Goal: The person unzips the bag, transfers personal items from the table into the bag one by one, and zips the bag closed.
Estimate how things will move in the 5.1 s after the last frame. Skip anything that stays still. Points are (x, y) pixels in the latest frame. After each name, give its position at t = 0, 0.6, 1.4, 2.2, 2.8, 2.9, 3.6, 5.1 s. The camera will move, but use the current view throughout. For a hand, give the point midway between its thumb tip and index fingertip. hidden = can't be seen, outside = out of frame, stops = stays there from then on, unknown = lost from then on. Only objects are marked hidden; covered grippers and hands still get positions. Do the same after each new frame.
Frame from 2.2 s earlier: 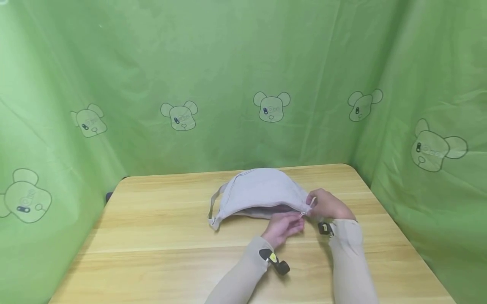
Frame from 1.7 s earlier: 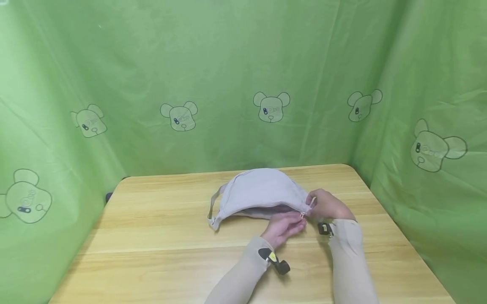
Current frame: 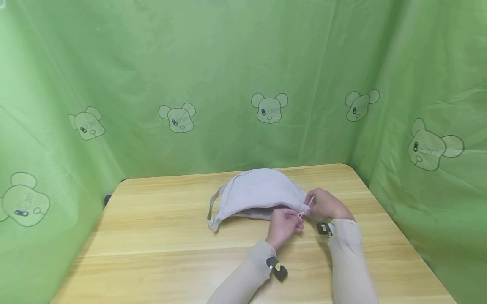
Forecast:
left hand: (312, 216) (312, 216) (311, 214) (309, 212) (306, 212) (305, 212) (303, 212) (300, 211)

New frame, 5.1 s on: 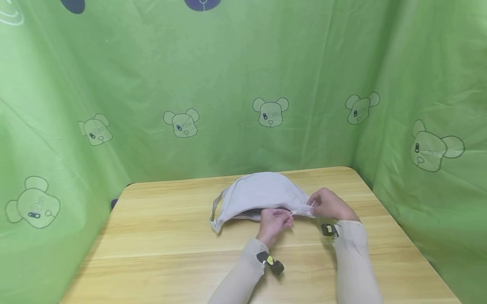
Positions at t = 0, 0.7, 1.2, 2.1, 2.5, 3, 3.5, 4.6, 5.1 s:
left hand: (302, 214) (301, 215) (300, 215) (300, 215) (297, 214) (296, 214) (293, 213) (290, 213) (288, 213)

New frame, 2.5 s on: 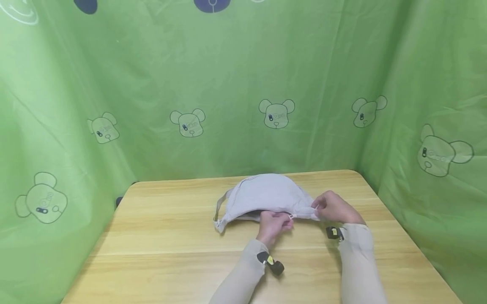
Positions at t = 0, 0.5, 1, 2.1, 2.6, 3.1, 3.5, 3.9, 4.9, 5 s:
left hand: (301, 216) (300, 216) (297, 215) (294, 215) (293, 214) stops

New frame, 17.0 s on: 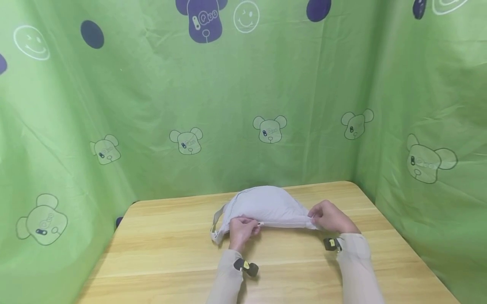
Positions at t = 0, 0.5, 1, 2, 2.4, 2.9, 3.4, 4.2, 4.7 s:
left hand: (269, 221) (269, 222) (268, 222) (263, 220) (264, 221) (262, 221) (260, 222) (256, 223) (253, 223)

